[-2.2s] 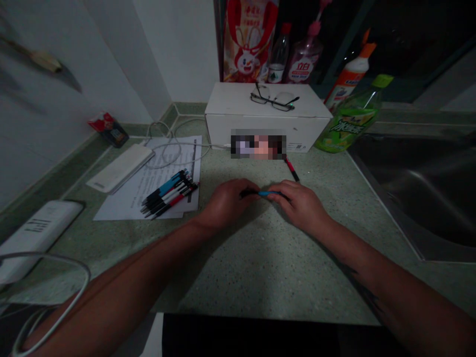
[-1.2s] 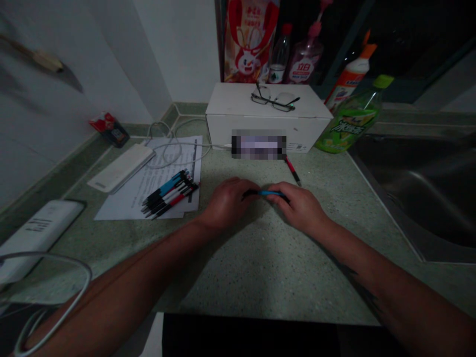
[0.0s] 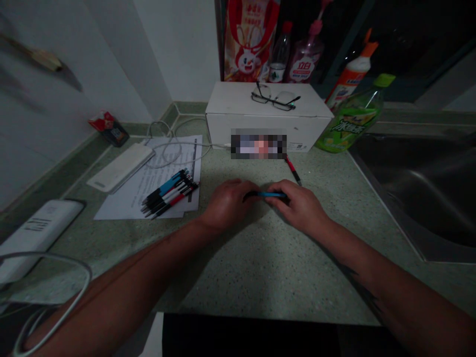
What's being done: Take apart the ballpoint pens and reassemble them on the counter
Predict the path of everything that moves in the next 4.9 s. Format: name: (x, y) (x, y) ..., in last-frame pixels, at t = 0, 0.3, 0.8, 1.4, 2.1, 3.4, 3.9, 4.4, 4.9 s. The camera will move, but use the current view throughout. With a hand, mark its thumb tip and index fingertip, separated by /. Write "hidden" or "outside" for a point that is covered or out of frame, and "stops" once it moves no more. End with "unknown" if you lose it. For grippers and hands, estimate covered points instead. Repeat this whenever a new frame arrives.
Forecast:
right hand: (267, 198)/(265, 194) (266, 198)/(263, 196) (266, 197)/(262, 195) (267, 198)/(264, 197) (266, 197)/(263, 198) (267, 196)/(262, 197) (268, 193)/(262, 194) (272, 190)/(266, 191) (267, 192)/(267, 207)

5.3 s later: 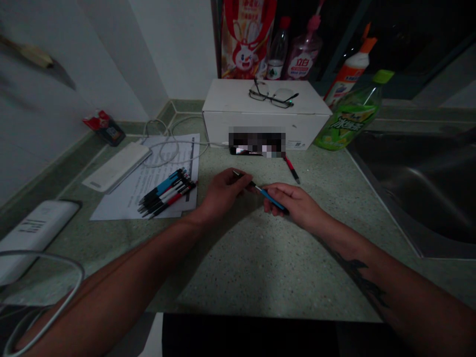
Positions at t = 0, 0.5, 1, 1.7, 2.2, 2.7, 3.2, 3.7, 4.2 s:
blue and black ballpoint pen: (263, 192) (264, 191) (263, 193) (263, 197) (263, 194) (264, 194) (264, 192) (268, 183) (267, 184)
left hand: (250, 175)/(248, 183) (259, 192)/(255, 190) (259, 195)/(258, 194) (260, 201)/(260, 198) (260, 195)/(258, 194) (259, 195)/(258, 194) (259, 195)/(258, 190) (249, 178)/(248, 189) (249, 182)/(250, 185)
right hand: (265, 190)/(259, 198) (265, 192)/(264, 192) (267, 195)/(267, 193) (265, 200)/(264, 198) (264, 200)/(268, 194) (264, 198)/(266, 196) (265, 195)/(264, 193) (273, 185)/(273, 184) (274, 185)/(272, 186)

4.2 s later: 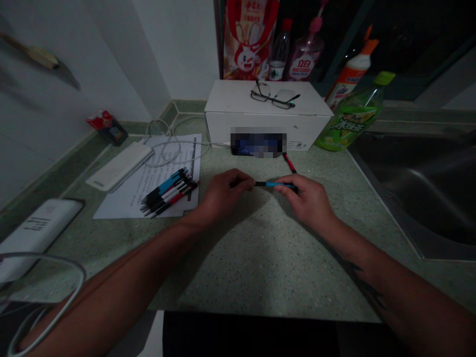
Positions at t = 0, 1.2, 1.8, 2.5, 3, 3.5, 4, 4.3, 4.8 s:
right hand: (275, 185)/(273, 187) (273, 189)/(270, 194) (274, 189)/(270, 198) (278, 179)/(282, 177) (279, 178)/(279, 165) (281, 176)/(283, 160) (280, 179)/(282, 180) (279, 180)/(282, 187) (279, 180)/(280, 188)

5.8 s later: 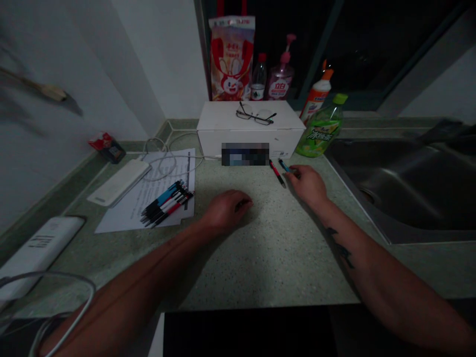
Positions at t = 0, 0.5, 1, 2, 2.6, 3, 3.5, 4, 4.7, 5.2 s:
red ballpoint pen barrel: (173, 208) (173, 208) (203, 200) (254, 185) (255, 192) (259, 191) (257, 192) (258, 192) (257, 192) (267, 178)
black pen grip section: (161, 218) (161, 218) (192, 206) (242, 186) (244, 191) (246, 189) (245, 190) (244, 190) (245, 190) (232, 188)
left hand: (248, 204)/(250, 205) (245, 202)/(246, 203) (198, 191)/(197, 193) (242, 188)/(245, 186) (240, 186)/(238, 200) (244, 192)/(242, 194) (244, 191)/(242, 195) (245, 192)/(244, 196) (246, 194)/(250, 192) (237, 186)/(240, 189)
right hand: (287, 173)/(289, 168) (285, 176)/(284, 172) (288, 171)/(285, 166) (258, 187)/(253, 187) (251, 193)/(250, 195) (255, 191)/(252, 192) (255, 192)/(252, 193) (255, 192)/(252, 192) (254, 192)/(252, 194) (264, 181)/(260, 180)

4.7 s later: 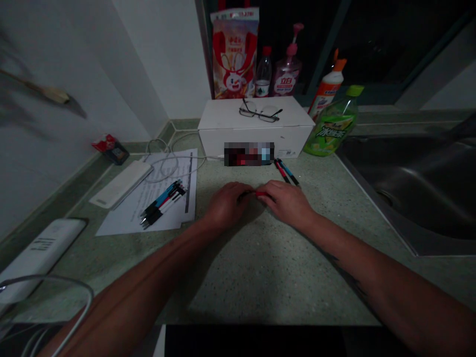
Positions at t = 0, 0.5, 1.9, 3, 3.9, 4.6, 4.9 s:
red ballpoint pen barrel: (262, 194) (273, 179) (266, 189) (259, 191) stops
black pen grip section: (248, 192) (235, 190) (241, 194) hidden (258, 186) stops
thin white ink refill: hidden (252, 183) (257, 190) (254, 201) stops
left hand: (249, 196)/(254, 194) (240, 188)/(243, 191) (245, 194)/(250, 190) (242, 187)/(247, 185) (246, 190)/(249, 187) (245, 189)/(248, 191) (246, 191)/(249, 193)
right hand: (259, 194)/(256, 196) (269, 182)/(265, 181) (263, 189)/(260, 190) (261, 199)/(258, 195) (268, 183)/(267, 191) (259, 191)/(259, 190) (258, 192)/(256, 192)

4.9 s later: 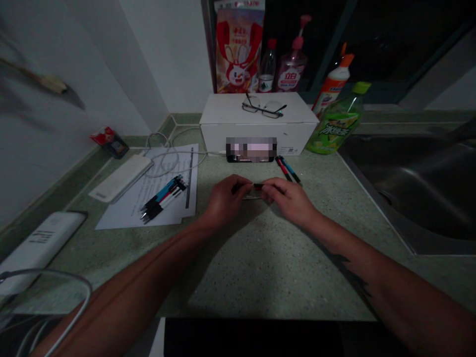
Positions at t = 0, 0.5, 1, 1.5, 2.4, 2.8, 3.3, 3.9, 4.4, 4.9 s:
black pen grip section: (258, 186) (255, 201) (260, 189) (259, 187) (260, 186) (260, 186) (262, 186) (262, 187) (261, 186) (260, 200)
left hand: (248, 187)/(250, 190) (234, 186)/(238, 187) (247, 190)/(250, 191) (249, 187)/(249, 188) (252, 185)/(252, 189) (252, 186)/(250, 188) (254, 188)/(251, 189) (251, 187)/(250, 187) (251, 185)/(249, 188) (255, 206)/(258, 207)
right hand: (260, 189)/(257, 188) (257, 204)/(253, 199) (263, 193)/(262, 192) (264, 189)/(265, 190) (266, 188)/(265, 189) (264, 188)/(264, 188) (264, 189)/(262, 188) (261, 190)/(263, 186) (261, 190)/(261, 187) (265, 193)/(264, 193)

